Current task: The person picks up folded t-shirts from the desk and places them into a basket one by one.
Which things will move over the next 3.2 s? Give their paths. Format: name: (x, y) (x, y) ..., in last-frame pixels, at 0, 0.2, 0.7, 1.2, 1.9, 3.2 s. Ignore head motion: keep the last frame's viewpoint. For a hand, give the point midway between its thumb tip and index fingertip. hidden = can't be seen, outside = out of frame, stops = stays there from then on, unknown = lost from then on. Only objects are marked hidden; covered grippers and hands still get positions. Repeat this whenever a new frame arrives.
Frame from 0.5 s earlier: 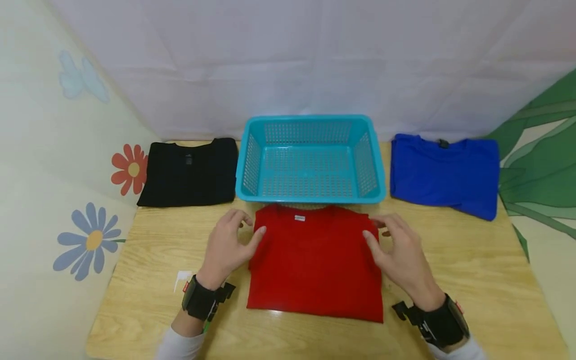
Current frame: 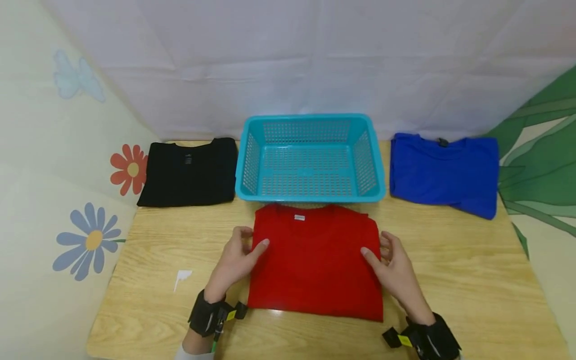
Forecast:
folded red t-shirt: (315, 263) (316, 262) (314, 262) (314, 261) (317, 251) (310, 159)
left hand: (272, 238) (273, 241) (282, 243) (279, 243) (268, 228) (272, 136)
right hand: (384, 239) (373, 245) (366, 239) (370, 234) (384, 212) (371, 126)

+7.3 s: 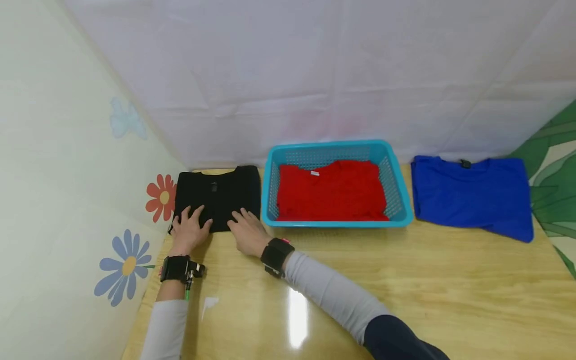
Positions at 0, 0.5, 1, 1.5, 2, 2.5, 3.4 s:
folded black t-shirt: (216, 200) (217, 204) (219, 210) (221, 222) (223, 233) (228, 248) (254, 274)
left hand: (216, 214) (218, 216) (220, 224) (223, 237) (226, 247) (228, 262) (219, 260)
right hand: (244, 230) (244, 232) (249, 241) (252, 250) (255, 244) (263, 261) (291, 299)

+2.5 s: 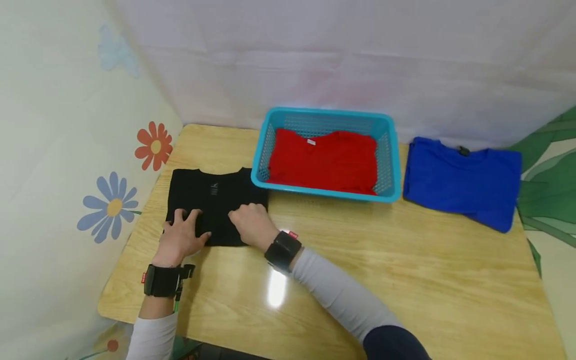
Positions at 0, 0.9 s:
folded black t-shirt: (216, 208) (239, 235)
right hand: (250, 224) (273, 262)

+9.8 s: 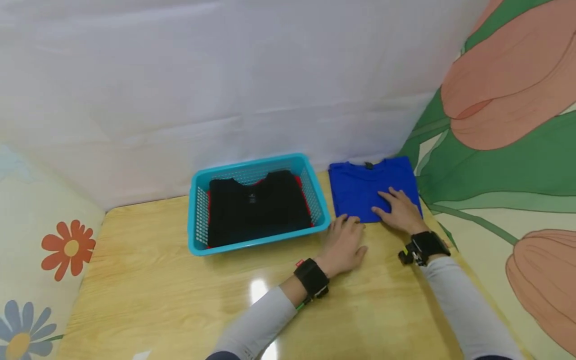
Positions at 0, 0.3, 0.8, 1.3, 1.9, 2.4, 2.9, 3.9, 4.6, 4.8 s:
folded blue t-shirt: (373, 190) (374, 195) (373, 200) (371, 210) (372, 225) (372, 240) (370, 257) (340, 279) (308, 280) (302, 281)
left hand: (378, 237) (377, 236) (370, 243) (368, 258) (364, 274) (366, 293) (362, 303) (354, 290) (321, 294) (314, 294)
right hand: (389, 200) (389, 206) (387, 212) (386, 223) (388, 242) (389, 259) (386, 278) (357, 299) (324, 299) (317, 301)

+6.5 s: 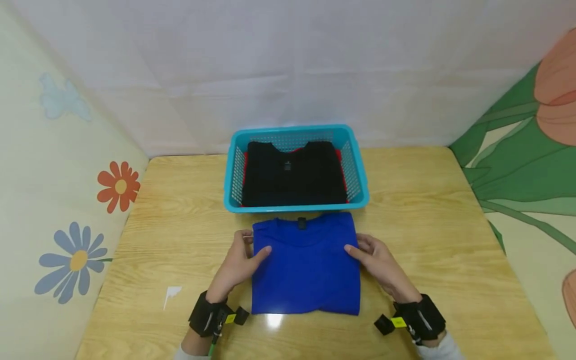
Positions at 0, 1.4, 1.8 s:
folded blue t-shirt: (306, 265) (301, 268) (300, 240)
left hand: (273, 241) (260, 237) (254, 210)
right hand: (361, 239) (356, 236) (359, 208)

